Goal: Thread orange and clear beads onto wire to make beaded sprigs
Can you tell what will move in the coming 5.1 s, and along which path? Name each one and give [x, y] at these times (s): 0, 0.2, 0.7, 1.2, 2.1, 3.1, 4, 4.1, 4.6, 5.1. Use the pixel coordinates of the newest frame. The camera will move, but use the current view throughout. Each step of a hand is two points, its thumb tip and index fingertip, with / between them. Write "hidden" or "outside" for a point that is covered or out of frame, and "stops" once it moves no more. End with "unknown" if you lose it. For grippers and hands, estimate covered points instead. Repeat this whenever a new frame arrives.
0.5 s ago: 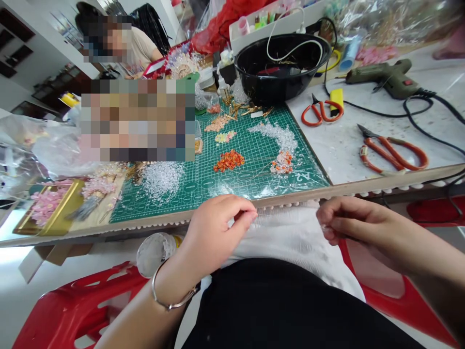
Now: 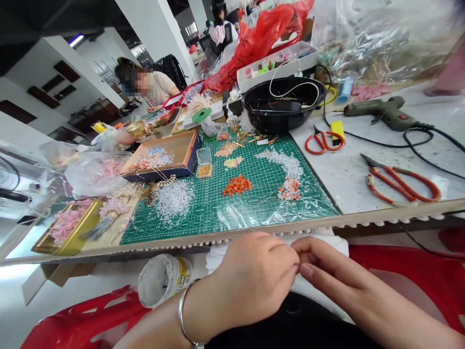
wire sprig with orange and clear beads: [332, 279] [330, 287] [306, 278] [315, 274] [319, 241] [307, 268] [350, 268] [348, 276] [328, 282] [309, 262]
left hand: [300, 267]/[292, 276] [271, 219]/[271, 230] [270, 159]/[272, 166] [275, 181]/[277, 182] [309, 254]/[302, 245] [277, 160]/[277, 166] [317, 262]/[305, 253] [320, 266]/[307, 256] [321, 267]/[306, 257] [306, 260]/[310, 267]
right hand: [299, 263]/[289, 266] [313, 249]/[324, 272] [309, 259]/[327, 275] [333, 247]/[345, 269] [324, 265]/[332, 284] [319, 246]/[323, 263] [339, 287]/[354, 315] [344, 287]/[351, 309] [338, 290]/[345, 306] [316, 267]/[310, 270]

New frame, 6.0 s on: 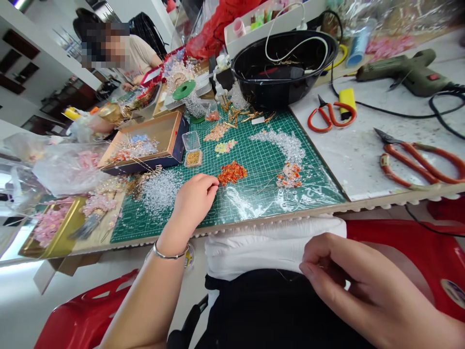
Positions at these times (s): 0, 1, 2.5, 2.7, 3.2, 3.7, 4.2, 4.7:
wire sprig with orange and clear beads: [292, 273] [367, 290] [365, 307] [360, 295] [315, 303] [301, 287] [291, 276] hidden
orange bead: hidden [317, 288] [307, 290] [306, 290] [311, 290] hidden hidden hidden
left hand: [213, 187]/[220, 188] [338, 311]/[301, 278] [339, 330]/[294, 280] [337, 328]/[290, 280] [308, 296]/[323, 300] [269, 263]/[288, 261] [194, 159]/[198, 165] [197, 156]/[193, 154]
right hand: [310, 264]/[314, 280] [369, 321]/outside [365, 320]/outside [361, 324]/outside [322, 293]/[322, 306] [293, 267]/[295, 283] [292, 265]/[297, 284] [302, 275]/[314, 301]

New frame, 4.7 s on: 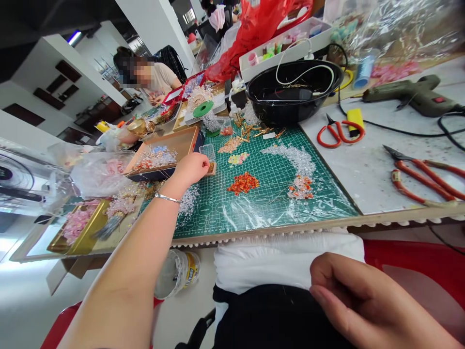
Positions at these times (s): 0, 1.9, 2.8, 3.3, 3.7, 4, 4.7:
wire sprig with orange and clear beads: hidden outside [313, 300] [300, 278] [298, 281] [304, 283] [304, 288]
left hand: [213, 166]/[209, 164] [323, 308]/[331, 311] [324, 300]/[320, 293] [320, 286]/[311, 271] [323, 296]/[310, 280] [318, 299]/[315, 285] [319, 298]/[315, 285]
right hand: [316, 283]/[329, 309] [334, 299]/[325, 310] unknown

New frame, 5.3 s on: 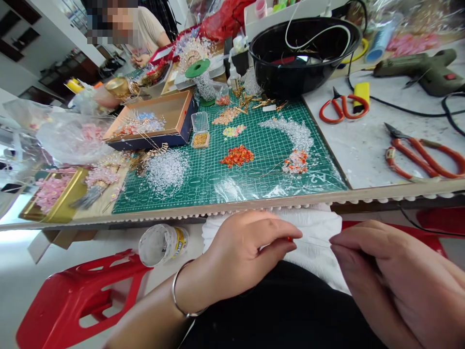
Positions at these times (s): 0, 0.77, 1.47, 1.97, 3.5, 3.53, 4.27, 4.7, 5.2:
wire sprig with orange and clear beads: [289, 239] [280, 246] [283, 248] [289, 255] [306, 245] [306, 245] [309, 255] [312, 253] [314, 250]
left hand: [298, 245]/[302, 238] [297, 252]/[297, 246] [297, 256]/[297, 250] [300, 261]/[300, 258] [310, 247]/[302, 251] [310, 248]/[301, 251] [331, 270]/[305, 267] [331, 267]/[305, 263] [327, 259]/[305, 259]
right hand: [341, 253]/[331, 256] [329, 266]/[315, 268] [324, 265]/[315, 272] [321, 267]/[311, 269] [336, 263]/[332, 265] [335, 263]/[330, 263] [340, 266]/[340, 268] [343, 258]/[335, 264] [340, 257]/[342, 264]

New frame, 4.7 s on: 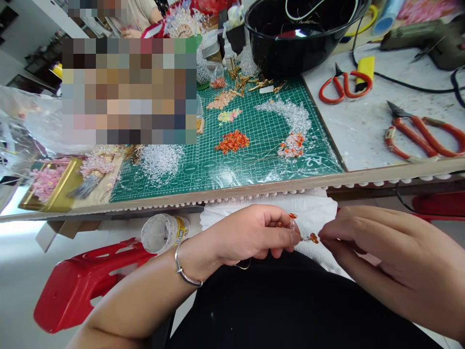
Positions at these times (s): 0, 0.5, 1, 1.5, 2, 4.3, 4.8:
left hand: [319, 244]/[295, 242] [315, 236]/[295, 238] [321, 236]/[296, 240] [321, 241]/[301, 239] [318, 237]/[297, 239] [320, 259]/[305, 255] [311, 251]/[298, 248]

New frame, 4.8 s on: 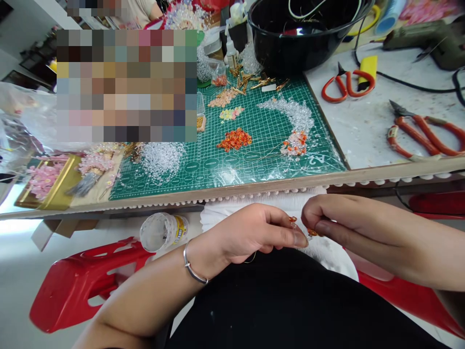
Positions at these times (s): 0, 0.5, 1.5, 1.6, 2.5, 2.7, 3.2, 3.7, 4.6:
wire sprig with orange and clear beads: [302, 229] [282, 184] [292, 192] [295, 195] [281, 176] [278, 177] [278, 175] [275, 164] [279, 179]
left hand: [317, 247]/[303, 245] [293, 190]/[288, 199] [303, 202]/[292, 213] [312, 207]/[297, 218] [288, 182]/[282, 198] [287, 182]/[281, 196] [286, 178]/[277, 195] [285, 167]/[281, 176] [287, 183]/[280, 190]

